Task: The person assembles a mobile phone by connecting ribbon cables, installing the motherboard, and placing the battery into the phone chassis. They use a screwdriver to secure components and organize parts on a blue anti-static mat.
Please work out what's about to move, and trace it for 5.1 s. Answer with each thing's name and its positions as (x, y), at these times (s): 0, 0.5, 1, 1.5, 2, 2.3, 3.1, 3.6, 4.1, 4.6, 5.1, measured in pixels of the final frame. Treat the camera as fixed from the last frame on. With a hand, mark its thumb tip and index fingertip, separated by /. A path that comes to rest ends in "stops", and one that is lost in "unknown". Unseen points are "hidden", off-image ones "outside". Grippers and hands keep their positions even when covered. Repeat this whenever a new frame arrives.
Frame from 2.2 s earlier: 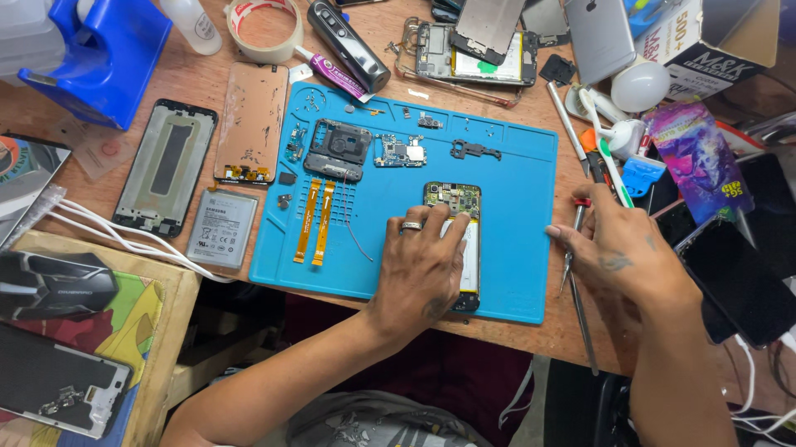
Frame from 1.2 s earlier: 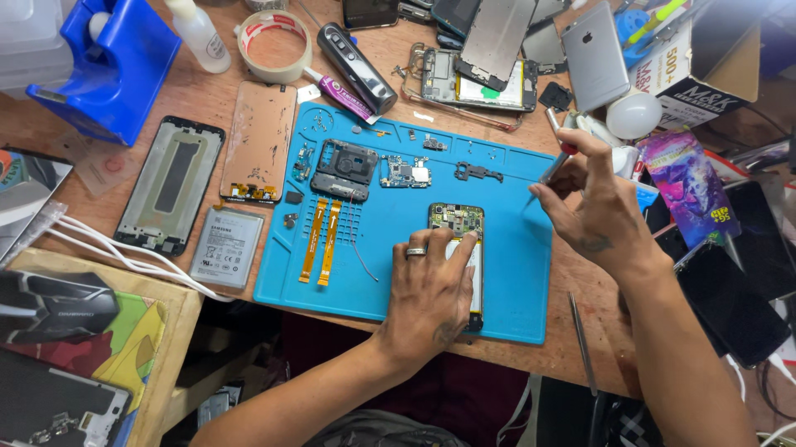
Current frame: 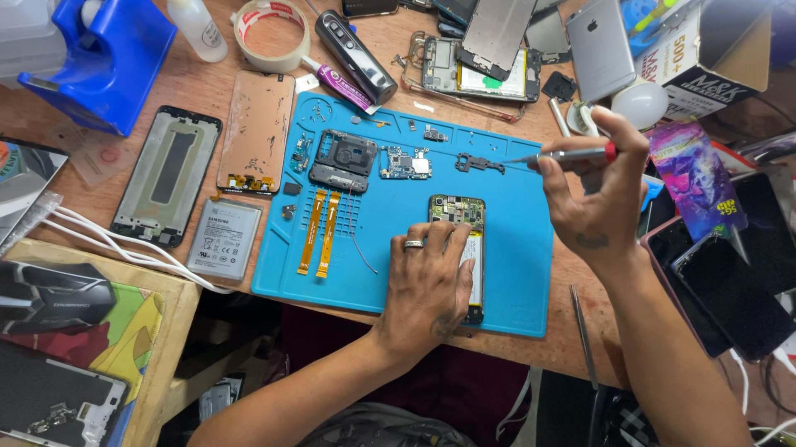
precision screwdriver with red cap: (562, 156) (534, 213) (530, 214) (520, 223) (515, 215) (512, 222) (545, 206) (538, 141) (545, 150) (519, 200) (514, 202)
left hand: (469, 265)/(462, 231) (471, 265)/(464, 230) (471, 265)/(463, 230) (471, 264)/(464, 229) (471, 262)/(463, 229) (470, 264)/(465, 233) (472, 266)/(465, 231) (471, 266)/(465, 232) (469, 266)/(459, 221) (461, 273)/(457, 263) (459, 275)/(452, 265)
right hand: (544, 158)/(595, 123) (515, 220)/(549, 172) (511, 224)/(541, 175) (499, 231)/(525, 187) (495, 223)/(521, 191) (491, 227)/(520, 206) (518, 208)/(563, 181) (526, 142)/(557, 130) (533, 148)/(567, 139) (511, 203)/(539, 173) (506, 205)/(531, 177)

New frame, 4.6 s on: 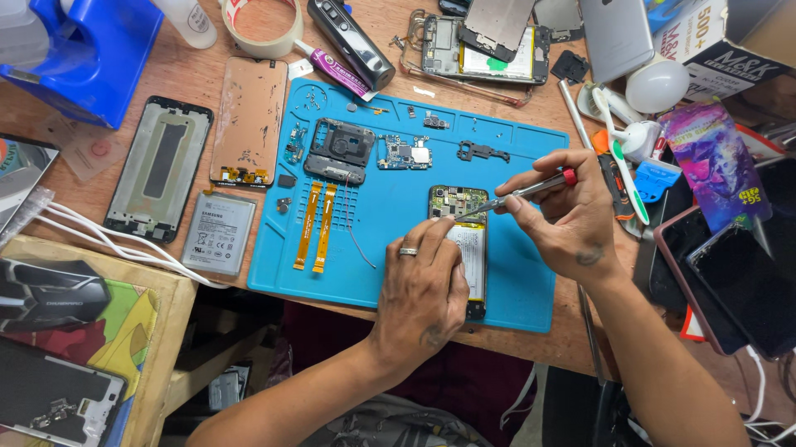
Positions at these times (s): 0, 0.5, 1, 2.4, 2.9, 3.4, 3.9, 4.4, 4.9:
precision screwdriver with red cap: (520, 195) (514, 197) (514, 197) (509, 218) (502, 222) (481, 212) (459, 218) (471, 211) (471, 213)
left hand: (459, 272)/(454, 262) (457, 274)/(450, 263) (457, 275)/(449, 264) (456, 273)/(447, 264) (455, 273)/(448, 264) (454, 271)/(446, 262) (450, 269)/(443, 260) (450, 271)/(444, 262) (446, 273)/(434, 258)
right hand: (511, 198)/(541, 167) (506, 201)/(533, 171) (508, 199)/(532, 171) (497, 223)/(527, 203) (486, 228)/(511, 205) (469, 227)/(487, 185) (444, 228)/(466, 212) (454, 224)/(476, 202) (457, 226)/(474, 201)

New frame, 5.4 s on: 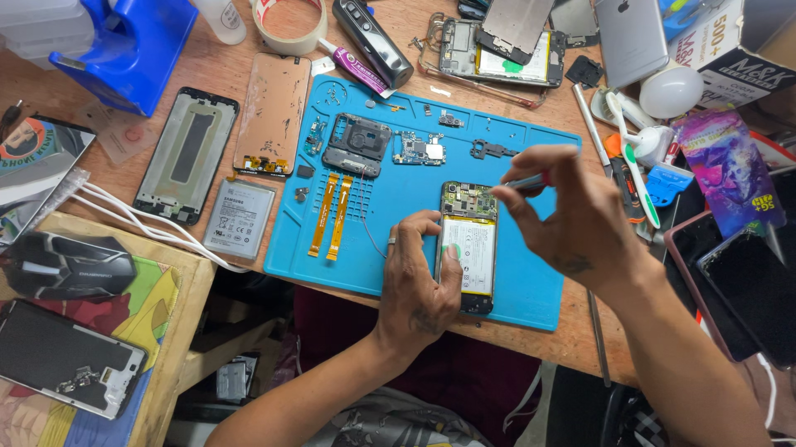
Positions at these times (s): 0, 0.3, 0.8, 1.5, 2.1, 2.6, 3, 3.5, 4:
precision screwdriver with red cap: (521, 184) (575, 138) (556, 122) (537, 123) (556, 117) (545, 154) (534, 181) (510, 200) (509, 204)
left hand: (451, 251)/(435, 233) (458, 254)/(449, 231) (465, 256)/(456, 231) (463, 261)/(452, 228) (462, 261)/(450, 227) (449, 252)/(435, 219) (447, 238)/(432, 211) (455, 247)/(448, 228) (456, 247)/(450, 240)
right hand: (494, 197)/(525, 164) (546, 143)/(597, 118) (536, 122)/(572, 105) (518, 126)/(550, 105) (538, 114)/(578, 96) (525, 153)/(568, 123) (512, 189)/(545, 144) (496, 208)/(523, 159) (492, 212)/(516, 163)

